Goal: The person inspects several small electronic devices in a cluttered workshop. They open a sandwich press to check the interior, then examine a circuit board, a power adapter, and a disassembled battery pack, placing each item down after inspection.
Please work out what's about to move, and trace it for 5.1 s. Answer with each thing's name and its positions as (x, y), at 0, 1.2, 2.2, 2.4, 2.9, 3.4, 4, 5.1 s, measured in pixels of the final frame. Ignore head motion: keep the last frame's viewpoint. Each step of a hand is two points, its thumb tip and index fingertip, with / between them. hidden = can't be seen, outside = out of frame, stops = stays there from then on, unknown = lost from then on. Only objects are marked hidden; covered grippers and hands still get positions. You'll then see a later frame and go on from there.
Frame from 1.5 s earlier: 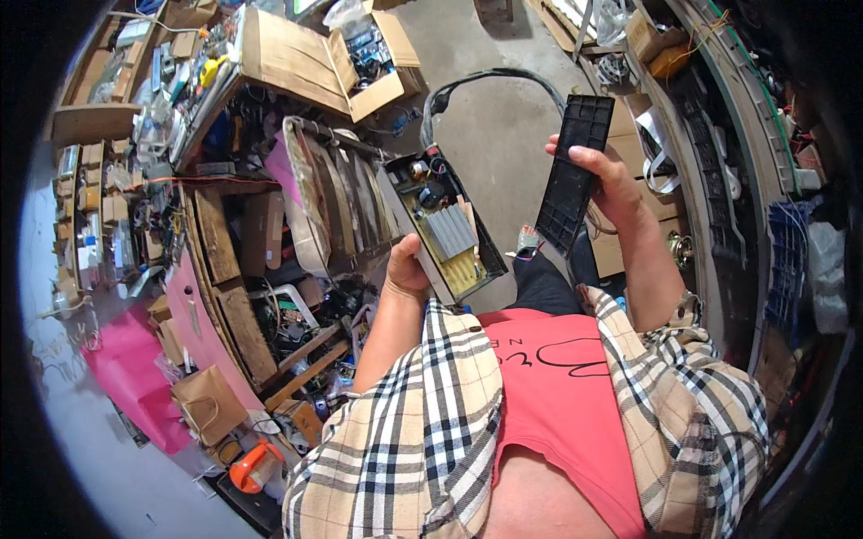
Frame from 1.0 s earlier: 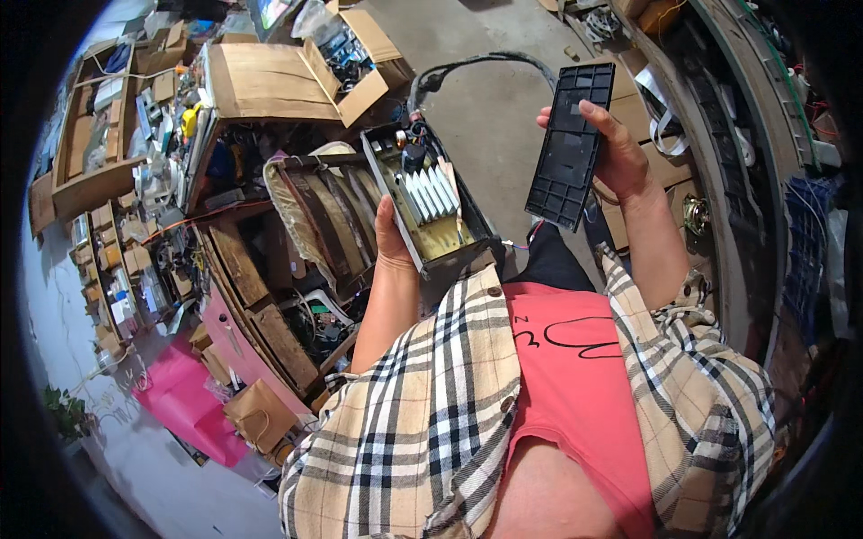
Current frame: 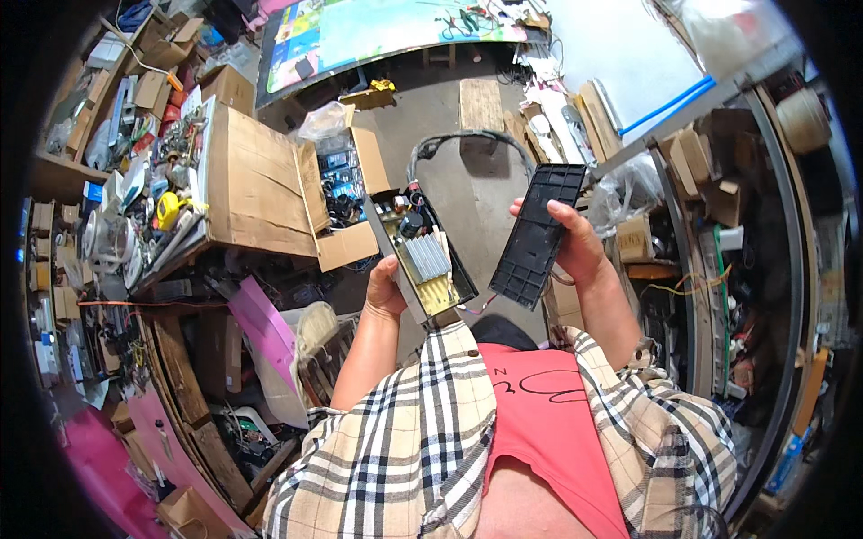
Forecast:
open power supply case with circuit board and cable: (421, 252) (380, 55) (404, 69) (407, 82) (432, 90) (434, 100) (442, 94) (440, 96)
black ribbed plastic cover: (538, 234) (478, 56) (427, 40) stops
left hand: (392, 259)/(430, 235) (367, 60)/(393, 60) (400, 75)/(407, 74) (407, 84)/(413, 80) (445, 106)/(444, 113) (428, 122)/(419, 122) (436, 114)/(436, 103) (427, 98)/(420, 100)
right hand: (553, 203)/(523, 203) (458, 23)/(457, 28) (437, 70)/(438, 59) (434, 91)/(432, 89) (453, 87)/(452, 85) (450, 91)/(446, 88) (492, 79)/(492, 81) (489, 59)/(488, 62)

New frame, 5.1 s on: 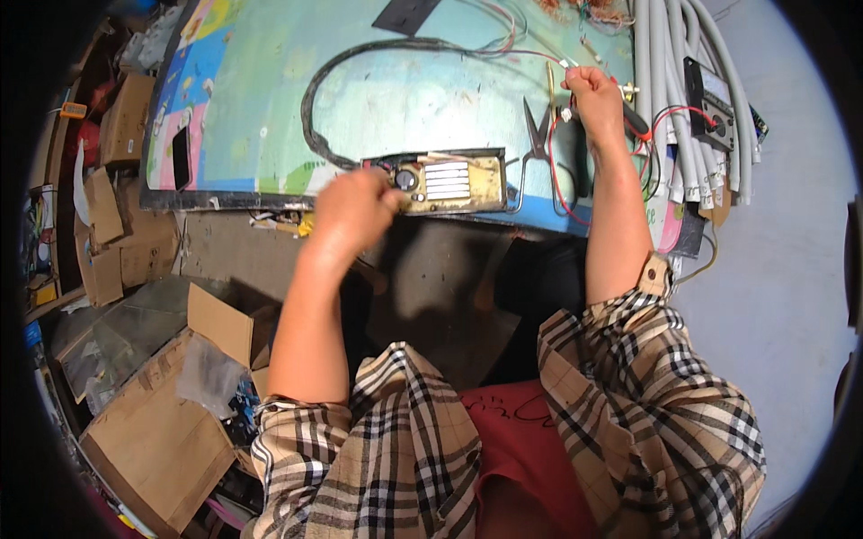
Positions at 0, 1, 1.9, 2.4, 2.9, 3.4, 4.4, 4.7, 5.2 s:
open power supply case with circuit board and cable: (436, 182) (425, 183) (431, 182) (423, 172) (423, 144) (425, 117) (425, 122) (426, 128) (428, 139)
left hand: (398, 195)/(381, 196) (354, 188)/(341, 189) (344, 197)/(335, 199) (349, 184)/(338, 177) (384, 170)/(359, 129) (377, 122)/(333, 104) (348, 132)/(334, 121) (342, 140)/(336, 130) (340, 152)/(343, 144)
right hand: (570, 69)/(564, 76) (459, 183)/(463, 173) (451, 205)/(448, 202) (443, 182)/(451, 177) (447, 123)/(466, 106) (491, 120)/(495, 98) (495, 124)/(491, 95) (497, 141)/(492, 101) (505, 154)/(496, 110)

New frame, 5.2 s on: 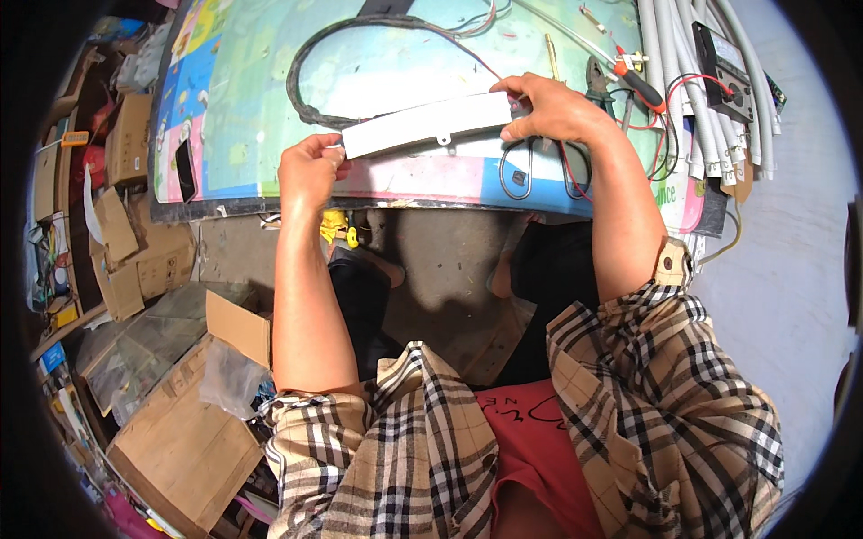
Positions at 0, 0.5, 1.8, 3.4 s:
open power supply case with circuit board and cable: (427, 127) (433, 153) (424, 161) (426, 157)
left hand: (338, 149)/(341, 140) (355, 196)/(352, 196) (345, 182)/(344, 175) (391, 204)/(388, 168)
right hand: (510, 137)/(498, 91) (504, 116)/(520, 138) (493, 133)/(509, 131) (488, 134)/(500, 130)

